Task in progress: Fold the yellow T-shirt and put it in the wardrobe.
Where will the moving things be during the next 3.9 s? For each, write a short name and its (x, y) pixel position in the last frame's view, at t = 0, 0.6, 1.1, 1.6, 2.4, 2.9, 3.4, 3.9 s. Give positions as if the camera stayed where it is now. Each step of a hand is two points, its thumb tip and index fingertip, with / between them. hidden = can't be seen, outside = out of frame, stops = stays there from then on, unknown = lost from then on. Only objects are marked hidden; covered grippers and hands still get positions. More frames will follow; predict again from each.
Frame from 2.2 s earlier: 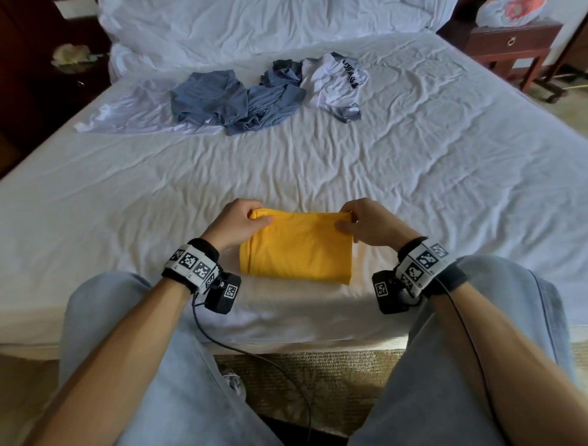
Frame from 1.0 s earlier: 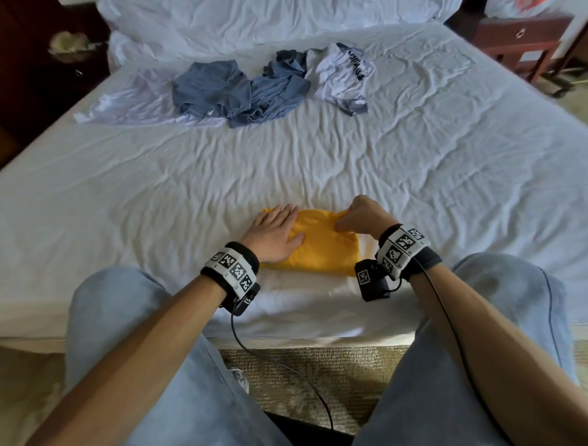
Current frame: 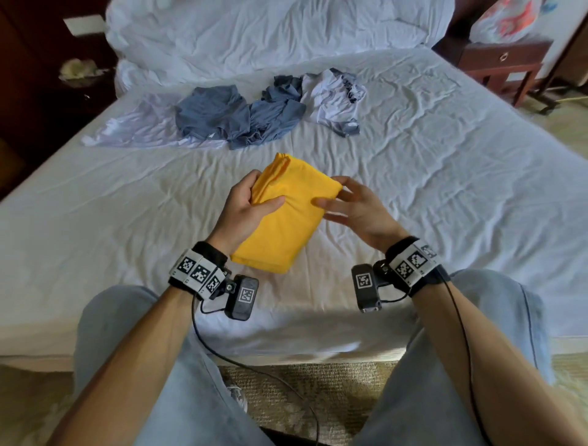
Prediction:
yellow T-shirt: (286, 212) (293, 76) outside hidden hidden hidden hidden hidden
left hand: (285, 199)/(271, 194) outside unknown
right hand: (318, 201)/(325, 186) (313, 75)/(309, 63) outside unknown

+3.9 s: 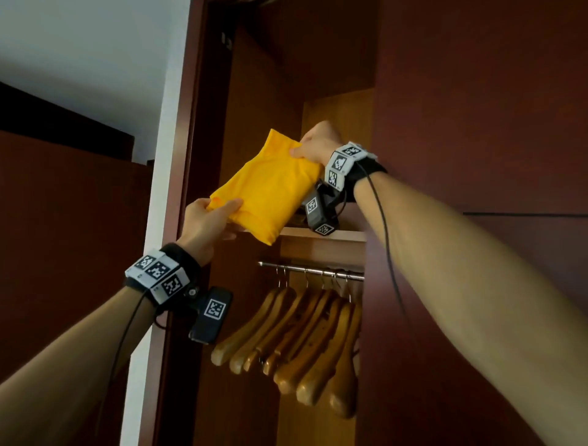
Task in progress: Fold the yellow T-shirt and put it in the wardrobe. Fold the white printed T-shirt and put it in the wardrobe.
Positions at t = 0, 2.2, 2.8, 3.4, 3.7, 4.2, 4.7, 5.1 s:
yellow T-shirt: (267, 187) (252, 200) (218, 193) hidden hidden hidden hidden hidden
left hand: (240, 198)/(223, 199) (266, 220)/(265, 196) (284, 187)/(280, 175) unknown
right hand: (290, 150)/(300, 147) (277, 196)/(278, 199) (305, 156)/(301, 160) unknown

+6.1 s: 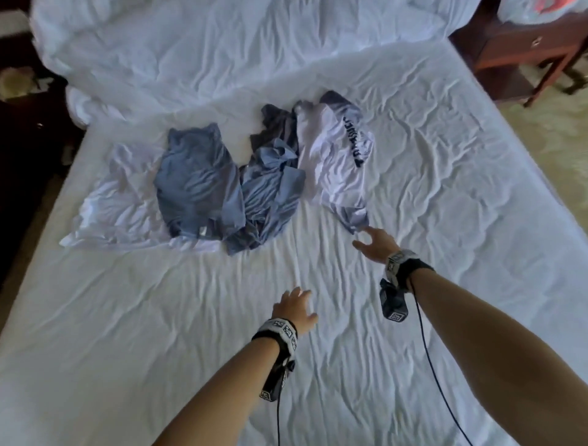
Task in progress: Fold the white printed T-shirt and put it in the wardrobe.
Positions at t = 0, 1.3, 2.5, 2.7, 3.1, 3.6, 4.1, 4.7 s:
white printed T-shirt: (335, 158) (336, 269) (341, 304) (340, 317) (336, 309) (342, 309) (312, 312) (309, 328)
left hand: (317, 313)/(309, 289) (280, 410)/(267, 375) (312, 422)/(320, 414) outside (288, 433)/(297, 409) (313, 411)/(313, 401) (250, 404)/(250, 381) (265, 438)/(262, 435)
right hand: (349, 241)/(358, 230) (305, 425)/(299, 420) (325, 405)/(335, 372) (318, 443)/(312, 409) (341, 426)/(355, 419) (350, 431)/(363, 436) outside (330, 425)/(321, 402)

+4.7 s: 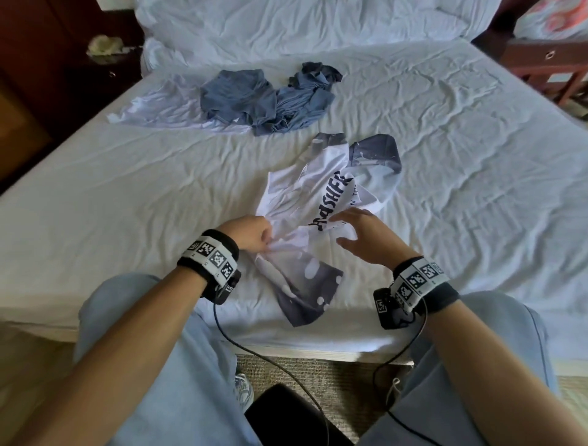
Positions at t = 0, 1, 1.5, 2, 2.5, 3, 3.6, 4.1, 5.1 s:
white printed T-shirt: (322, 210) (304, 207) (310, 207) (304, 214) (308, 212) (305, 212) (306, 211) (300, 199) (298, 201)
left hand: (265, 248)/(263, 245) (213, 226)/(216, 228) (265, 224)/(248, 233) (263, 221)/(257, 227) (264, 236)/(247, 220) (249, 237)/(245, 227) (248, 235)/(246, 228) (235, 171)/(236, 184) (233, 178)/(227, 187)
right hand: (337, 241)/(330, 219) (285, 264)/(290, 270) (310, 242)/(313, 247) (308, 198)/(299, 192) (310, 185)/(304, 186) (317, 197)/(312, 195) (316, 197)/(317, 199) (344, 125)/(340, 122) (348, 129)/(349, 130)

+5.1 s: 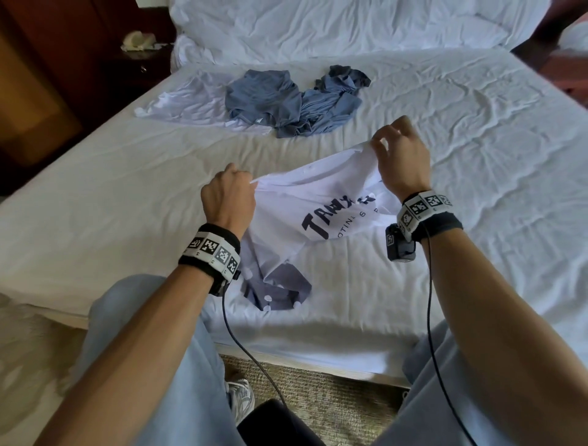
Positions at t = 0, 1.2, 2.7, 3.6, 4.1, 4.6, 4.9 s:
white printed T-shirt: (317, 210) (342, 139) (354, 267) (350, 268) (356, 282) (369, 281) (373, 278)
left hand: (252, 181)/(245, 190) (247, 63)/(253, 81) (304, 131)/(306, 139) (319, 176)/(306, 168) (450, 234)/(431, 208) (481, 238)/(450, 190) (480, 255)/(450, 191)
right hand: (376, 138)/(377, 139) (479, 56)/(474, 60) (452, 165)/(451, 164) (421, 188)/(421, 174) (479, 214)/(480, 221) (504, 218)/(527, 227) (519, 194)/(522, 191)

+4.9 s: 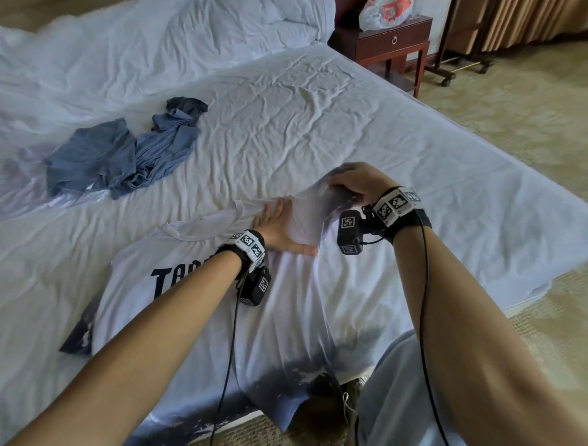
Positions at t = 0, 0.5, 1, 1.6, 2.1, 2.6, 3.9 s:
white printed T-shirt: (239, 315) (221, 333) (211, 319) (209, 326) (196, 331) (216, 325) (205, 326)
left hand: (319, 250)/(285, 196) (283, 261)/(262, 243) (100, 299)/(92, 292) (45, 291)/(35, 298) (36, 279)/(42, 281) (19, 299)/(26, 314) (66, 294)/(57, 304)
right hand: (325, 185)/(326, 181) (259, 200)/(266, 208) (182, 256)/(192, 252) (131, 299)/(128, 263) (110, 312)/(113, 273) (110, 315)/(108, 282) (125, 292)/(109, 259)

